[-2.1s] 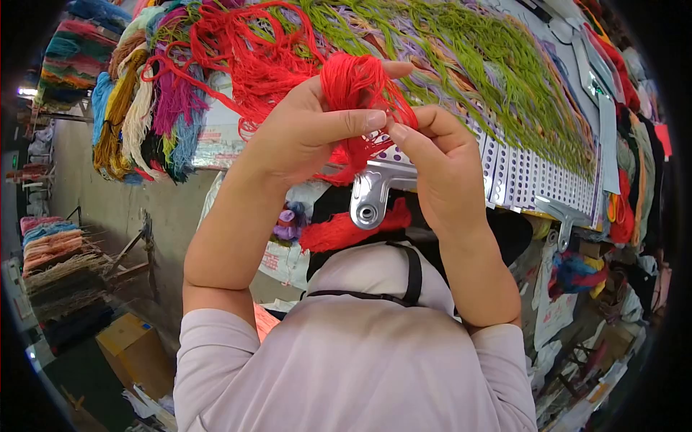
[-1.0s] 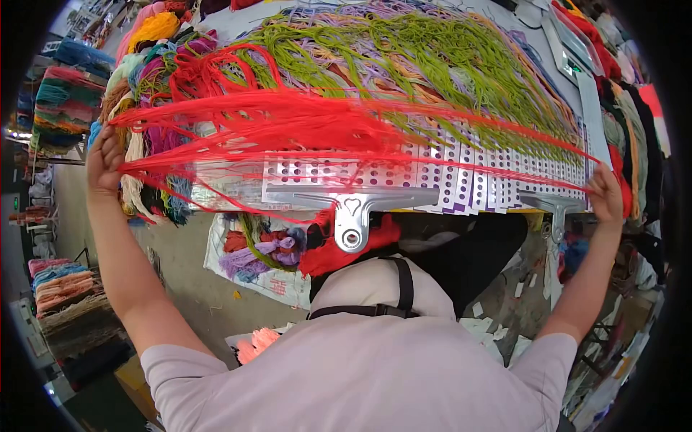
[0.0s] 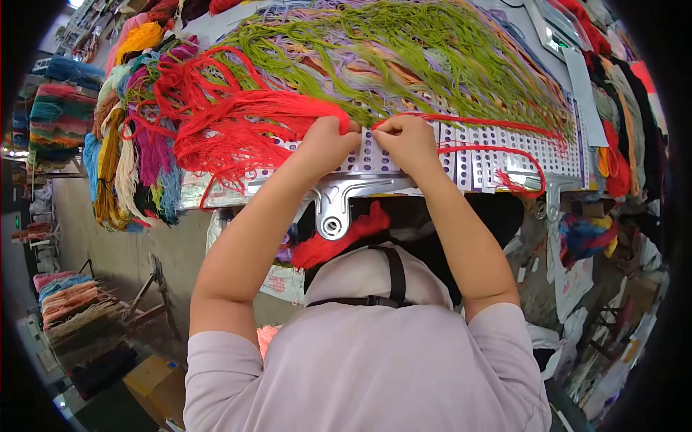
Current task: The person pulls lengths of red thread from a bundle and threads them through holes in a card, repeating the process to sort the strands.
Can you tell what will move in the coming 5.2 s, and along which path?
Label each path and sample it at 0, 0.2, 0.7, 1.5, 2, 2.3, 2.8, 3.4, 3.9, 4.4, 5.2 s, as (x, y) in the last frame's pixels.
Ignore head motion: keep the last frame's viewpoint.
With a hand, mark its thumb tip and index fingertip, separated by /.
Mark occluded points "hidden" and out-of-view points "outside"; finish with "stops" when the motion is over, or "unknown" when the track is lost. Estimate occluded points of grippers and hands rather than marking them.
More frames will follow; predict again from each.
red thread bundle: (265, 119) (266, 119) (248, 122) (284, 108) (265, 118) (267, 120) (259, 129) (257, 140) (261, 129) (256, 126) (255, 130)
length of red thread: (476, 122) (474, 123) (453, 132) (374, 129) (326, 128) hidden hidden hidden hidden hidden hidden
length of red thread: hidden hidden hidden hidden hidden hidden hidden (298, 173) (305, 151) stops
left hand: (357, 137)/(356, 134) (357, 135)/(355, 136) (319, 109)/(319, 112) (289, 91)/(284, 93) (257, 64)/(272, 66) (307, 115)/(348, 119) (286, 124)/(319, 119) (282, 152)/(303, 129) (265, 129)/(317, 131) (254, 125)/(306, 126) (275, 159)/(290, 112)
right hand: (377, 134)/(381, 132) (376, 136)/(378, 134) (390, 141)/(389, 131) (391, 136)/(386, 115) (372, 138)/(373, 125) (323, 158)/(322, 151) (313, 165)/(309, 162) (311, 171)/(298, 179) (294, 167)/(293, 157) (294, 173)/(298, 175) (300, 171)/(295, 169)

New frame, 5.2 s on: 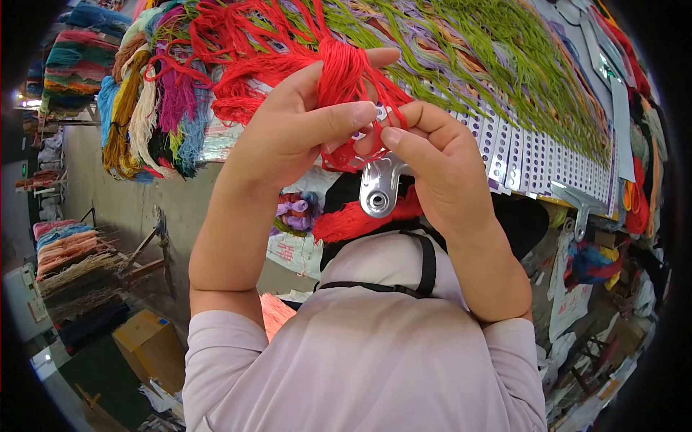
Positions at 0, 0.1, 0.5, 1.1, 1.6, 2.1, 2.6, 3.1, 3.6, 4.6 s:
red thread bundle: (341, 70) (343, 72) (347, 73) (342, 67) (334, 72) (303, 86) (211, 85) (333, 68) (340, 78) (340, 67)
length of red thread: (394, 108) (396, 111) (401, 111) (400, 110) (391, 102) (469, 104) (597, 211) (574, 155) (548, 146) (537, 152)
left hand: (371, 109)/(380, 63) (378, 109)/(381, 62) (376, 100)/(389, 64) (357, 75)/(392, 78) (363, 97)/(382, 69) (241, 83)/(263, 84) (95, 68)/(89, 78) (439, 106)/(438, 103) (445, 117)/(439, 117) (439, 83)/(443, 78)
right hand: (390, 131)/(379, 129) (392, 131)/(379, 128) (398, 130)/(383, 125) (367, 122)/(364, 121) (374, 120)/(369, 123) (533, 135)/(522, 125) unknown

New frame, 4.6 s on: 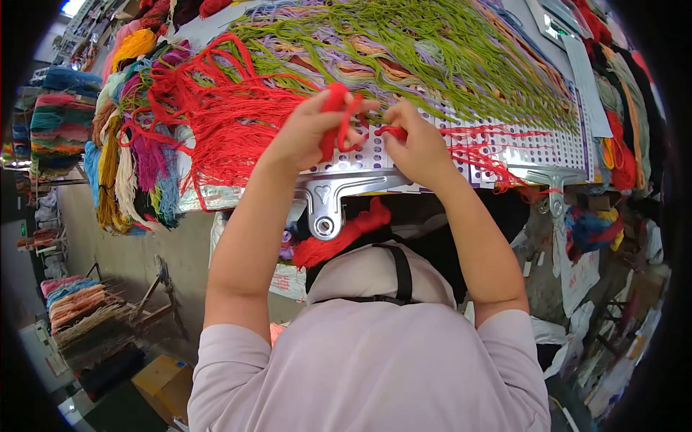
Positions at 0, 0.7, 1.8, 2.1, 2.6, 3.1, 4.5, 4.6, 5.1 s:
red thread bundle: (254, 121) (219, 116) (292, 136) (286, 138) (292, 149) (288, 155) (267, 155) stops
length of red thread: (470, 143) (327, 125) (340, 136) (340, 136) (340, 136) (340, 136) hidden hidden hidden
small red thread scrap: hidden hidden (365, 170) (388, 204) (438, 231) hidden hidden hidden hidden
left hand: (346, 107)/(351, 100) (172, 39)/(171, 46) (325, 130)/(369, 129) (283, 129)/(325, 122) (303, 150)/(333, 148) (290, 155)/(325, 146) (302, 188)/(296, 133) (299, 189)/(292, 133) (295, 183)/(297, 141)
right hand: (392, 137)/(392, 118) (395, 134)/(388, 114) (383, 185)/(374, 183) (432, 226)/(430, 217) (449, 224)/(451, 217) (442, 223)/(437, 215) (318, 189)/(313, 187) stops

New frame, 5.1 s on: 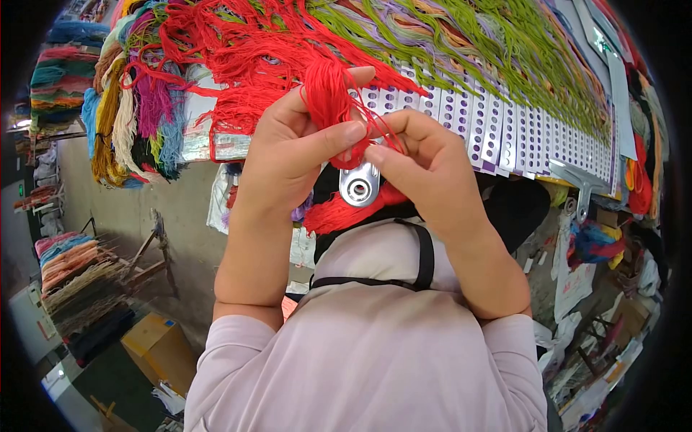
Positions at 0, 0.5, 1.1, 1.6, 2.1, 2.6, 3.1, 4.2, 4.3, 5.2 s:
red thread bundle: (327, 91) (325, 87) (320, 90) (305, 89) (305, 88) (310, 83) (276, 72) (335, 56) (337, 55) (317, 41)
length of red thread: (384, 127) (383, 123) (379, 123) (371, 126) (380, 117) (383, 114) (555, 112) (569, 129) (568, 129) (547, 125)
left hand: (361, 129)/(362, 79) (366, 121)/(356, 70) (350, 137)/(346, 69) (340, 133)/(329, 68) (341, 129)/(332, 67) (337, 126)/(340, 62) (100, 76)/(100, 91) (442, 95)/(440, 91) (444, 96)/(441, 93) (382, 29)/(395, 33)
right hand: (381, 145)/(377, 139) (369, 145)/(371, 145) (380, 144)/(377, 145) (359, 151)/(362, 151) (375, 139)/(368, 138) (368, 137)/(369, 131) (651, 170)/(645, 167) (463, 102)/(463, 101) (462, 102)/(465, 101) (478, 107)/(481, 100)

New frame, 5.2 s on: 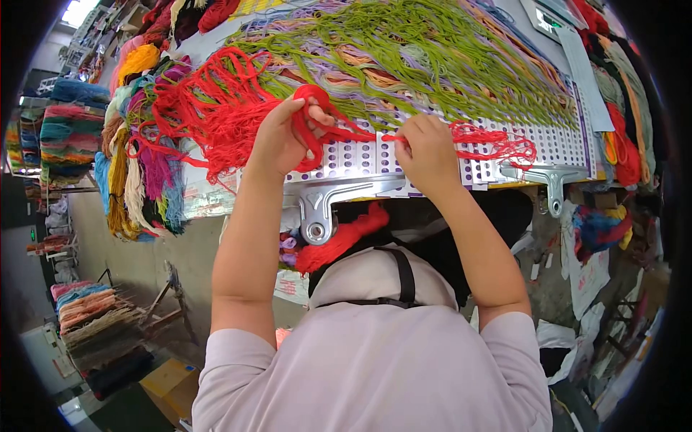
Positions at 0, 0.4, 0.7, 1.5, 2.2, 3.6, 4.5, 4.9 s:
red thread bundle: (254, 124) (294, 121) (250, 112) (270, 130) (273, 144) (265, 153) (266, 151) (264, 146)
length of red thread: (470, 136) (470, 138) (337, 129) hidden hidden hidden hidden hidden
length of red thread: hidden hidden hidden hidden (315, 178) (306, 174) (315, 171) (308, 162)
left hand: (301, 101)/(312, 100) (379, 132)/(372, 125) (200, 77)/(192, 88) (295, 125)/(342, 124) (292, 163)/(310, 127) (285, 179)/(303, 135) (294, 174)/(299, 134) (286, 160)/(296, 136)
right hand: (402, 140)/(404, 133) (402, 145)/(399, 109) (404, 141)/(399, 116) (339, 160)/(335, 165) (330, 181)/(323, 181) (308, 190)/(305, 193) (309, 188)/(313, 183) (309, 179)/(305, 173)

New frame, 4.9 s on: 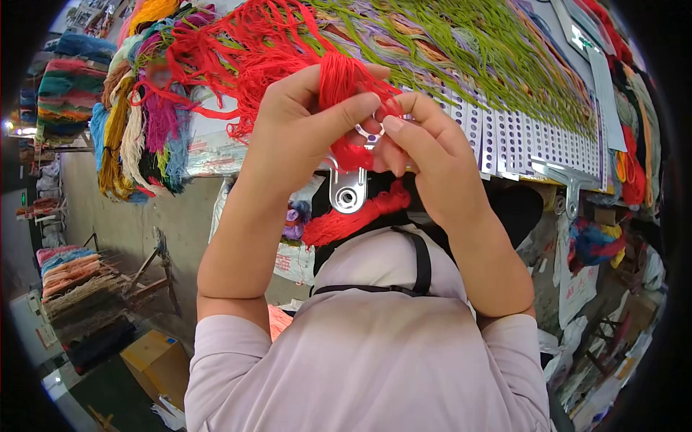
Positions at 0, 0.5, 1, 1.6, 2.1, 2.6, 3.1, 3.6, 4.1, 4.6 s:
red thread bundle: (339, 78) (347, 79) (342, 80) (333, 86) (342, 75) (310, 87) (234, 109) (339, 72) (350, 85) (354, 83)
length of red thread: (391, 106) (398, 117) (397, 120) (388, 112) (394, 102) (458, 101) (575, 180) (562, 116) (553, 127) (554, 128)
left hand: (370, 97)/(378, 76) (353, 82)/(392, 88) (343, 80)/(385, 85) (364, 128)/(367, 70) (371, 121)/(376, 61) (254, 95)/(257, 102) (106, 86)/(103, 93) (435, 105)/(434, 104) (435, 115)/(434, 109) (441, 108)/(434, 105)
right hand: (390, 125)/(382, 119) (368, 143)/(366, 135) (368, 137)/(368, 135) (376, 135)/(377, 138) (386, 124)/(382, 121) (513, 133)/(502, 120) unknown

